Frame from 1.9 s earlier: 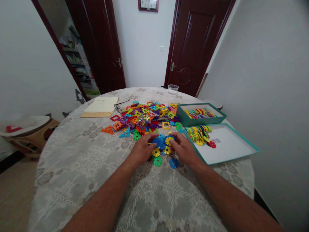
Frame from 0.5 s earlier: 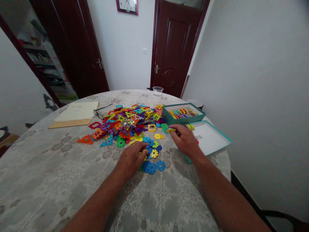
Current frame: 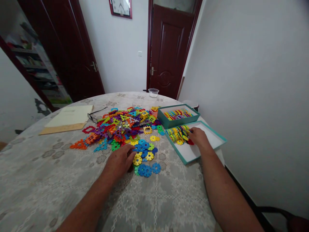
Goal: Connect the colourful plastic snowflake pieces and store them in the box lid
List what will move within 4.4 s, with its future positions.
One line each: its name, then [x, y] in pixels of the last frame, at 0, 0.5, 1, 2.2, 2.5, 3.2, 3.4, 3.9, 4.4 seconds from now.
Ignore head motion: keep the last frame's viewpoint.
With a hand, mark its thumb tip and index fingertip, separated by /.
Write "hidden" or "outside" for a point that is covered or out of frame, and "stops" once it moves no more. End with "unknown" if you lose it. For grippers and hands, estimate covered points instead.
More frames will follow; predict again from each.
left hand: [135, 152]/[135, 151] [135, 166]/[136, 150] [136, 165]/[136, 150] [139, 155]/[140, 155] [140, 156]/[142, 152] [140, 158]/[141, 158] [141, 163]/[145, 157] [143, 159]/[142, 156] [142, 158]/[143, 157]
right hand: [191, 133]/[188, 132] [192, 134]/[188, 130] [154, 153]/[152, 142] [148, 154]/[143, 151] [147, 155]/[143, 152] [146, 159]/[141, 156] [148, 156]/[143, 155] [146, 158]/[141, 154] [146, 157]/[143, 156]

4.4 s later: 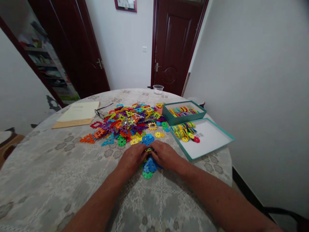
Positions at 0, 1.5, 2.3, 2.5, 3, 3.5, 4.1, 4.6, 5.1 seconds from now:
stack of green and yellow snowflake pieces: hidden [144, 155] [141, 151] [138, 151] [141, 150] [140, 150] [143, 157] stops
left hand: [147, 153]/[148, 152] [142, 163]/[143, 157] [138, 153]/[138, 155] [135, 153]/[136, 155] [139, 153]/[138, 158] [137, 153]/[137, 157] [140, 160]/[139, 161] [144, 162]/[142, 157] [143, 162]/[144, 155]
right hand: [151, 153]/[148, 151] [158, 175]/[158, 159] [152, 163]/[152, 154] [145, 168]/[146, 153] [143, 163]/[148, 154] [151, 151]/[149, 146] [166, 147]/[162, 146] [162, 150]/[163, 152] [155, 151]/[155, 155]

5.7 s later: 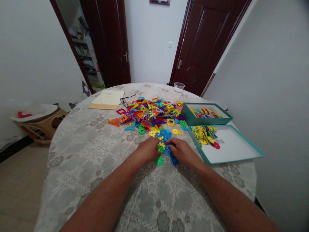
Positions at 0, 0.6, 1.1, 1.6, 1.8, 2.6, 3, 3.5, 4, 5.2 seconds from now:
stack of green and yellow snowflake pieces: [161, 148] [163, 149] [177, 140] [204, 136] [205, 139] hidden hidden hidden hidden hidden
stack of blue snowflake pieces: hidden hidden [171, 154] [171, 154] [171, 154] [176, 156] [172, 146] [169, 144] [170, 148] [182, 147]
left hand: [159, 153]/[158, 147] [159, 152]/[160, 146] [165, 150]/[165, 145] [151, 162]/[152, 153] [151, 162]/[153, 153] [160, 155]/[160, 146] [161, 156]/[160, 145] [161, 155]/[160, 144] [161, 155]/[160, 149] [160, 153]/[161, 149]
right hand: [170, 146]/[166, 146] [169, 146]/[161, 142] [178, 141]/[173, 136] [203, 139]/[202, 140] [206, 138]/[201, 140] [177, 165]/[176, 159] [173, 151]/[170, 146] [170, 149]/[169, 142] [171, 151]/[173, 150] [184, 146]/[181, 144]

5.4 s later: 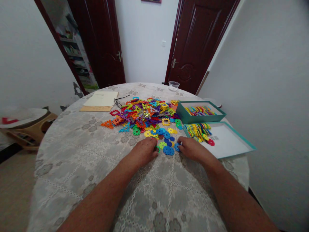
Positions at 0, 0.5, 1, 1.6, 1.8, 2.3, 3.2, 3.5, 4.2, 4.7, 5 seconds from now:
stack of blue snowflake pieces: [177, 147] [168, 152] [164, 151] [162, 154] [162, 154] [162, 153] [164, 155] [166, 153] [200, 137] [201, 138] hidden
left hand: [157, 153]/[156, 150] [163, 158]/[162, 151] [160, 159]/[160, 151] [157, 157]/[158, 155] [155, 157]/[158, 153] [156, 158]/[158, 152] [157, 158]/[158, 158] [153, 164]/[156, 156] [148, 162]/[153, 160] [150, 160]/[154, 158] [153, 157]/[156, 157]
right hand: [180, 146]/[178, 145] [174, 150]/[170, 148] [165, 152]/[163, 150] [165, 157]/[162, 154] [164, 157]/[161, 153] [161, 157]/[160, 152] [163, 161]/[166, 153] [165, 157]/[164, 151] [199, 141]/[196, 138] [201, 143]/[194, 135] [204, 138]/[197, 133]

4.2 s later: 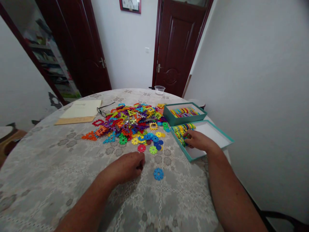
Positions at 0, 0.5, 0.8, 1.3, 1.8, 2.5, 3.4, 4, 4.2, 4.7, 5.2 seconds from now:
blue snowflake piece: [158, 173] [158, 173] [158, 173] [159, 174] [151, 156] [190, 132] hidden hidden hidden hidden hidden
handful of mixed-colour snowflake pieces: [149, 140] [149, 140] [149, 140] [149, 140] [149, 140] [149, 140] [146, 140] [143, 146] [143, 149] [144, 152] [142, 149]
left hand: [136, 171]/[142, 169] [138, 169]/[143, 167] [141, 165]/[144, 165] [141, 156]/[144, 156] [146, 156]/[147, 156] [133, 142]/[133, 141] [140, 150]/[139, 146] [141, 153]/[145, 141] [142, 154]/[147, 142] [140, 151]/[144, 141] [136, 148]/[139, 140]
right hand: [186, 141]/[183, 139] [188, 144]/[181, 136] [189, 139]/[183, 134] [163, 182]/[159, 170] [153, 158]/[150, 154] [190, 135]/[187, 133] [150, 148]/[153, 134] [146, 154]/[143, 146] [148, 154]/[143, 147] [143, 161]/[140, 146] [146, 152]/[141, 146]

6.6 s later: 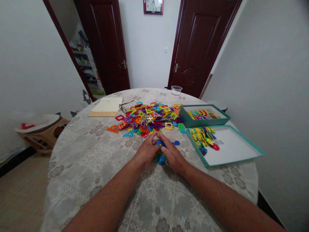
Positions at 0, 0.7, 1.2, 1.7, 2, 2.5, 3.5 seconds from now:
handful of mixed-colour snowflake pieces: [160, 147] [163, 147] [164, 147] [160, 142] [159, 139] [155, 139] [157, 141]
bunch of blue and yellow snowflake pieces: hidden hidden hidden [191, 182] [191, 182] [191, 182] [182, 170]
left hand: [163, 148]/[160, 132] [166, 147]/[165, 139] [169, 147]/[166, 145] [166, 143]/[163, 142] [164, 142]/[160, 141] [159, 141]/[160, 139] [159, 142]/[162, 138]
right hand: [162, 148]/[158, 135] [167, 148]/[163, 131] [169, 143]/[164, 131] [172, 136]/[167, 134] [171, 133]/[167, 131] [200, 195]/[185, 169] [183, 175]/[182, 167]

